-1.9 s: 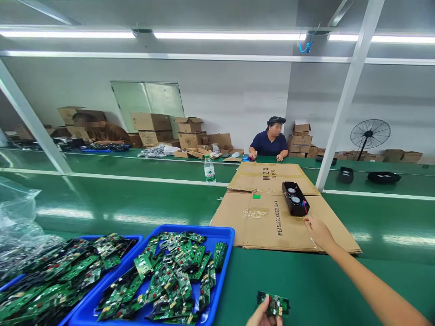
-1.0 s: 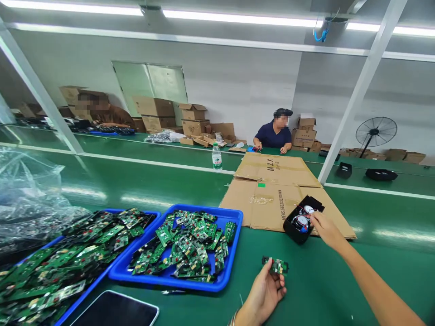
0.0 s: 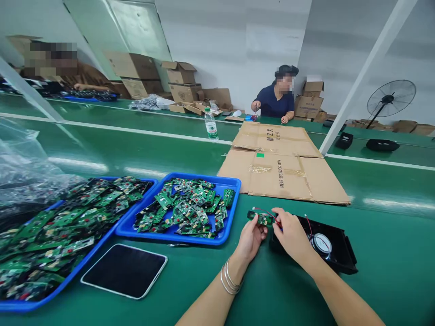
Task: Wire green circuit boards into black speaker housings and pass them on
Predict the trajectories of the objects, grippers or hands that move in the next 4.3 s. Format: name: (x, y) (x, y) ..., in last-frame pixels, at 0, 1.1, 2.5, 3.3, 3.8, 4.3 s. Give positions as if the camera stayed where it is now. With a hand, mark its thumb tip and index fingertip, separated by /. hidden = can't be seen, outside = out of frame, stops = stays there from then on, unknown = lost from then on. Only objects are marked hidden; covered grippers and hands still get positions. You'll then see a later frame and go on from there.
black speaker housing: (314, 244) (314, 244) (314, 244) (314, 244) (315, 238) (317, 236)
green circuit board: (262, 218) (274, 215) (277, 214) (301, 220) (298, 219) (303, 221)
left hand: (260, 214)/(266, 216) (278, 217)/(282, 205) (280, 219)/(282, 219) (304, 226)/(301, 211) (298, 223)/(295, 204) (299, 228)/(303, 212)
right hand: (274, 222)/(271, 211) (284, 215)/(280, 216) (280, 215)/(276, 218) (311, 229)/(307, 230) (302, 228)/(301, 239) (301, 231)/(301, 234)

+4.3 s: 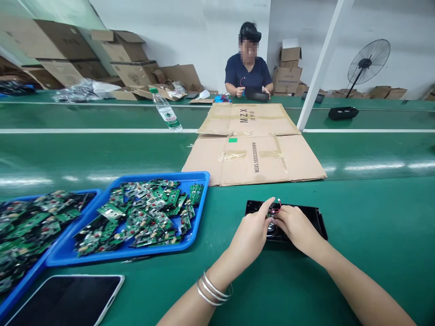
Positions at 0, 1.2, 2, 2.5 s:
green circuit board: (273, 209) (261, 208) (266, 211) (271, 214)
left hand: (268, 218)/(274, 199) (266, 211)/(264, 200) (268, 216)/(270, 198) (269, 221)/(278, 212)

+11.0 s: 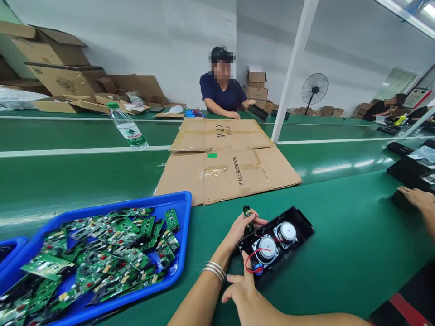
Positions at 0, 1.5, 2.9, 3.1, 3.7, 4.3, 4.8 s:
black speaker housing: (276, 243) (284, 256) stops
green circuit board: (247, 215) (251, 235) (217, 239) (235, 260) (229, 240) (238, 219) (250, 223)
left hand: (255, 212)/(255, 215) (260, 241)/(256, 228) (233, 254)/(231, 238) (250, 289)/(246, 254) (236, 249)/(235, 232) (242, 222)/(242, 207) (255, 228)/(255, 215)
right hand: outside/(218, 301) (272, 245)/(269, 253) (246, 229)/(248, 231) (208, 225)/(212, 225) (258, 209)/(255, 215) (258, 263)/(250, 257) (269, 238)/(262, 242)

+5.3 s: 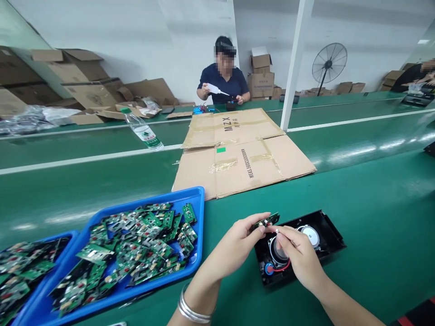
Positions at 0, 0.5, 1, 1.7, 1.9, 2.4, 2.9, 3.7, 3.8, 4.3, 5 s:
black speaker housing: (299, 247) (299, 247) (299, 247) (299, 247) (299, 247) (298, 247) (292, 243) (295, 242) (294, 241) stops
green circuit board: (266, 223) (271, 229) (278, 229) (282, 229) (281, 230) (254, 238) (248, 268) (267, 233) stops
left hand: (268, 226)/(274, 215) (275, 235)/(285, 226) (280, 241)/(286, 222) (281, 240)/(289, 222) (281, 243)/(283, 234) (249, 248)/(264, 233) (248, 268)/(258, 250) (266, 241)/(270, 232) (265, 241)/(270, 232) (267, 242)/(270, 237) (267, 243)/(270, 238)
right hand: (277, 233)/(268, 237) (280, 234)/(273, 239) (283, 232)/(279, 241) (290, 230)/(281, 234) (282, 237)/(276, 244) (298, 273)/(298, 270) (290, 251)/(287, 254) (298, 267)/(303, 263) (299, 261)/(300, 257) (295, 240)/(284, 235) (295, 244)/(284, 238)

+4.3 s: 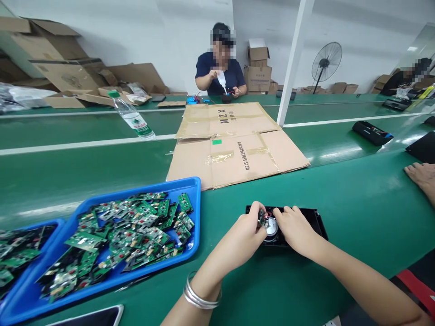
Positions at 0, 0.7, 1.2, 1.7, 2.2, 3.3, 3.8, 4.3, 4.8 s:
left hand: (264, 226)/(266, 222) (264, 227)/(266, 223) (263, 233)/(270, 228) (265, 233)/(269, 228) (266, 231)/(270, 225) (265, 231)/(271, 227) (264, 233)/(267, 231) (261, 226)/(266, 222) (271, 217)/(272, 207)
right hand: (289, 227)/(278, 223) (288, 231)/(278, 225) (288, 234)/(281, 228) (288, 234)/(282, 231) (298, 226)/(296, 227) (291, 232)/(291, 237) (296, 223)/(295, 226) (280, 224)/(273, 220) (282, 223)/(281, 220)

